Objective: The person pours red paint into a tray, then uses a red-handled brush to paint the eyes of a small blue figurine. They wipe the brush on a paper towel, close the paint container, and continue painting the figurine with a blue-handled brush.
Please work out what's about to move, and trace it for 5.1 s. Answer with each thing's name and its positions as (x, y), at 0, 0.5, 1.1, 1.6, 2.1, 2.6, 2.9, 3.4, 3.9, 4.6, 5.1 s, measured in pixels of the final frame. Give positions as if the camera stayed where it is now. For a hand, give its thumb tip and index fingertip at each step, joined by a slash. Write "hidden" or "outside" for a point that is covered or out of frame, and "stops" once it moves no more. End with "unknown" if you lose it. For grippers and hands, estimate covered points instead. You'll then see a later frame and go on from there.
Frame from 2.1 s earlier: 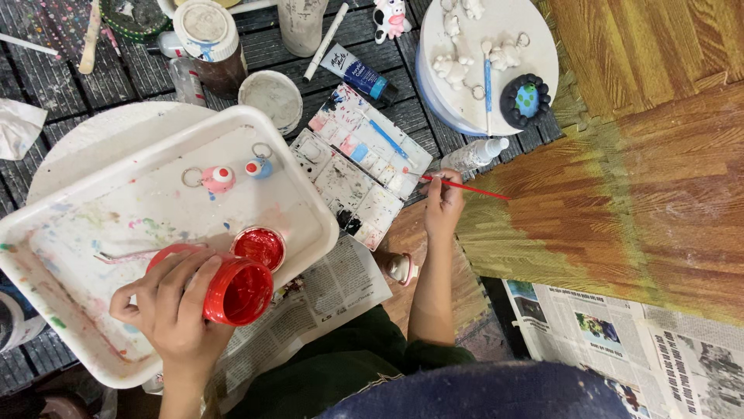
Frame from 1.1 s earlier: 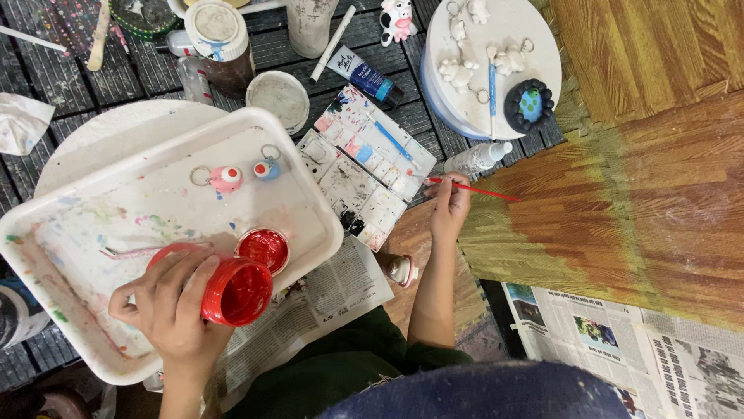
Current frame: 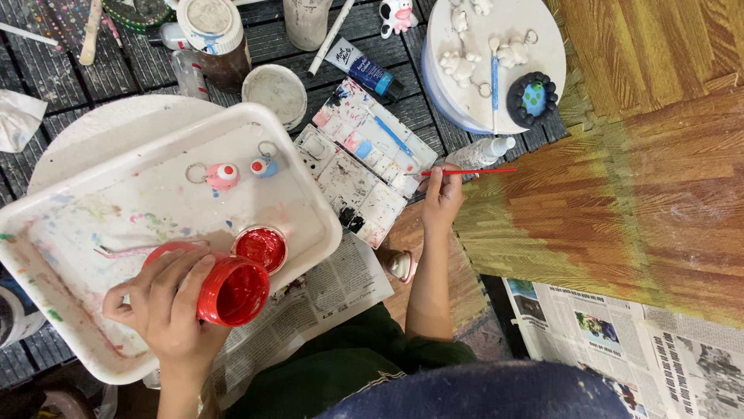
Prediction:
red paint jar: (217, 285) (216, 286) (216, 286) (214, 286) (214, 286) (213, 286) (216, 283) (219, 282) (215, 284) (214, 285) (175, 310)
red-handled paintbrush: (463, 172) (465, 172) (463, 170) (464, 171) (465, 175) (466, 178) (465, 180) (464, 179) (464, 176) (462, 175) (389, 147)
left hand: (236, 278)/(209, 261) (237, 280)/(209, 261) (234, 278)/(207, 260) (239, 276)/(207, 261) (235, 277)/(204, 261) (237, 278)/(204, 263) (235, 272)/(205, 258) (231, 267)/(199, 255) (235, 267)/(191, 257) (241, 269)/(192, 259) (227, 299)/(145, 280)
right hand: (437, 169)/(436, 169) (446, 168)/(442, 169) (439, 168)/(438, 168) (445, 168)/(440, 168) (444, 168)/(442, 167) (443, 171)/(441, 169) (441, 172)/(440, 169) (440, 171)/(443, 168) (441, 172)/(443, 168) (438, 170)/(441, 167) (357, 152)/(357, 147)

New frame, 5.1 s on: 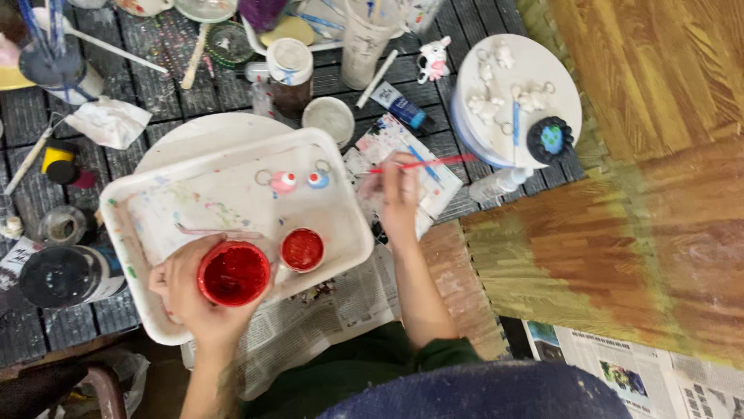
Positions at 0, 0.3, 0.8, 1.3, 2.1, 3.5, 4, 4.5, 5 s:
red paint jar: (234, 272) (226, 276) (220, 278) (218, 277) (215, 280) (234, 290) (119, 205) (172, 193) (173, 191)
red-handled paintbrush: (416, 165) (377, 147) (381, 151) (381, 152) (375, 172) (388, 201) (381, 200) (376, 200) (374, 195)
left hand: (273, 271)/(217, 243) (268, 270)/(206, 245) (261, 269)/(199, 248) (262, 270)/(200, 249) (254, 271)/(195, 250) (278, 285)/(230, 257) (177, 215)/(105, 175) (219, 213)/(158, 165) (197, 271)/(134, 239)
right hand: (389, 167)/(389, 164) (352, 154)/(349, 156) (356, 158)/(352, 160) (356, 157)/(352, 160) (364, 166)/(353, 167) (365, 196)/(367, 190) (357, 194)/(359, 188) (349, 193)/(350, 187) (352, 194)/(353, 190)

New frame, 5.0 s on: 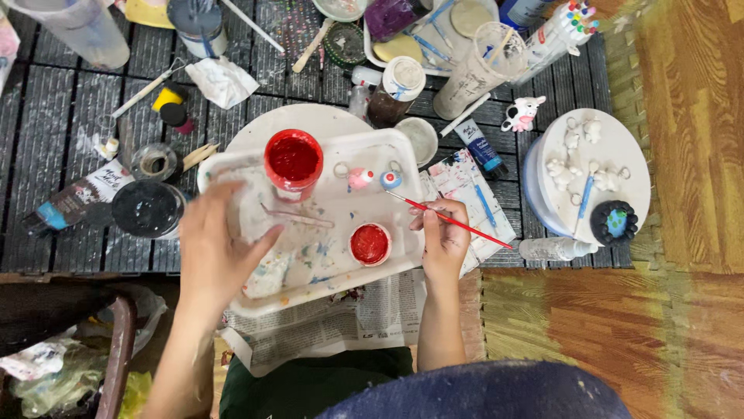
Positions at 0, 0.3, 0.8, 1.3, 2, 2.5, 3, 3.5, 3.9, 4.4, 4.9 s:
red-handled paintbrush: (449, 219) (459, 235) (500, 263) (465, 234) (461, 225) (384, 249) (350, 241) (463, 212) (445, 195) stops
crumpled white paper towel: (222, 81) (222, 81) (222, 81) (222, 81) (227, 85) (279, 246) (280, 247) (292, 245) (302, 244) stops
paint-stained white tray: (312, 219) (315, 216) (310, 211) (315, 209) (315, 209) (315, 209) (315, 209) (313, 201) (316, 191) stops
left hand: (279, 233)/(244, 186) (284, 293)/(267, 263) (293, 285)/(277, 265) (205, 213)/(202, 204) (214, 91)/(215, 79) (289, 272)/(275, 245) (292, 276)/(285, 252) (293, 270)/(287, 251) (293, 262)/(288, 248) (296, 267)/(290, 249) (295, 268)/(290, 251)
right hand: (428, 211)/(430, 208) (443, 228)/(449, 225) (490, 253)/(492, 254) (457, 225)/(455, 223) (452, 218)/(452, 218) (367, 245)/(366, 241) (335, 235)/(337, 233) (436, 198)/(444, 195) (422, 185)/(427, 178) stops

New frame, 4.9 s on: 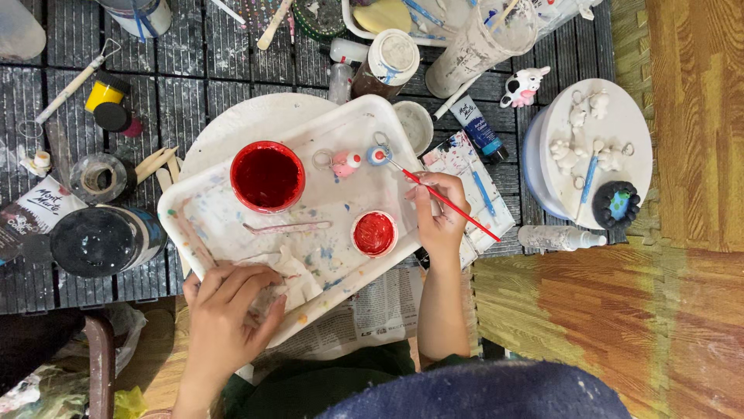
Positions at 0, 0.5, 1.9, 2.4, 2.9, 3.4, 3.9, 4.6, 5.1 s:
red-handled paintbrush: (445, 201) (447, 203) (421, 173) (418, 173) (439, 167) (416, 164) (413, 178) (450, 181) (432, 172)
small blue figurine keychain: (378, 155) (378, 155) (379, 158) (377, 158) (380, 159) (380, 161) (376, 166) (384, 173) (384, 173)
left hand: (281, 300)/(273, 282) (281, 302)/(273, 282) (276, 300)/(258, 269) stops
right hand: (419, 186)/(426, 181) (419, 188)/(425, 183) (393, 192)/(410, 204) (393, 183)/(409, 201) (408, 159)/(425, 161) (388, 176)/(398, 173) (392, 193)/(401, 189) (415, 180)/(428, 184) (397, 180)/(411, 181)

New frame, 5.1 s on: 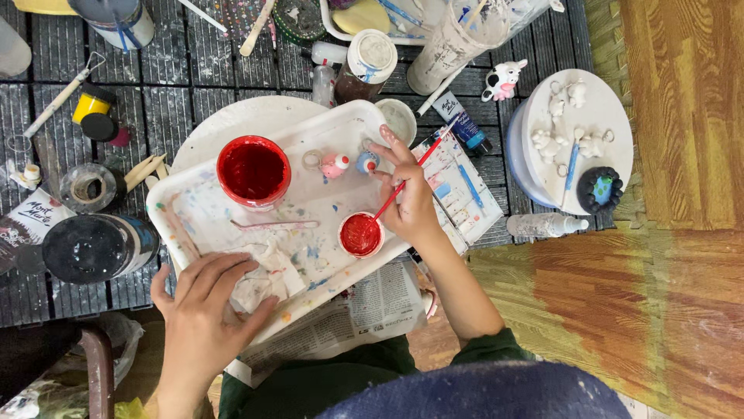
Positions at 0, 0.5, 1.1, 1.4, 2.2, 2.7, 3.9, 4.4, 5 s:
red-handled paintbrush: (416, 166) (417, 167) (441, 168) (472, 204) (447, 237) (443, 237) (441, 237) (439, 238) (449, 238)
crumpled white paper towel: (269, 278) (268, 278) (260, 275) (236, 271) stops
paint-stained white tray: (285, 220) (283, 220) (286, 221) (285, 227) (285, 237) stops
small blue figurine keychain: (367, 163) (367, 163) (367, 163) (367, 163) (367, 163) (393, 216) (399, 220) (401, 222) (386, 237)
left hand: (273, 302)/(250, 271) (271, 300)/(250, 271) (263, 296)/(243, 268) (222, 283)/(209, 275) (395, 269)/(365, 210) (404, 263)/(372, 206) (373, 212)/(378, 207) (382, 213)/(382, 200) (305, 277)/(304, 258)
right hand: (383, 177)/(396, 176) (387, 173)/(396, 174) (411, 163)/(425, 166) (450, 190)/(463, 196) (434, 222)/(440, 227) (430, 225)/(435, 228) (426, 225)/(432, 230) (426, 225)/(431, 231) (435, 227)/(440, 230)

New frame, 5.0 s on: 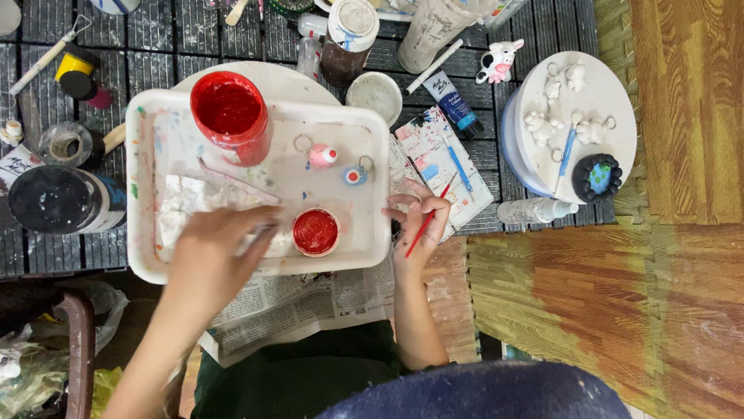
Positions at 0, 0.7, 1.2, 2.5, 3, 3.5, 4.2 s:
red paint jar: (231, 118) (231, 118) (231, 118) (231, 118) (231, 118) (297, 201) (264, 228)
red-handled paintbrush: (431, 214) (261, 269) (274, 258) (394, 243) (392, 216) (388, 218) (339, 236)
white jar lid with red paint inside: (315, 232) (315, 232) (315, 232) (308, 234) (340, 208) (333, 210) (296, 228)
crumpled white paper towel: (198, 204) (203, 260) (204, 279) (178, 281) (178, 281) (178, 281) hidden
left hand: (276, 232)/(276, 213) (205, 261)/(199, 244) (217, 268)/(213, 259) (311, 266)/(292, 197) (268, 168)/(142, 66) (314, 238)/(300, 167) (293, 257)/(280, 190)
right hand: (418, 203)/(423, 206) (226, 271)/(249, 275) (230, 262)/(265, 274) (365, 229)/(379, 236) (337, 227)/(377, 217) (319, 239)/(369, 224) (294, 249)/(329, 234)

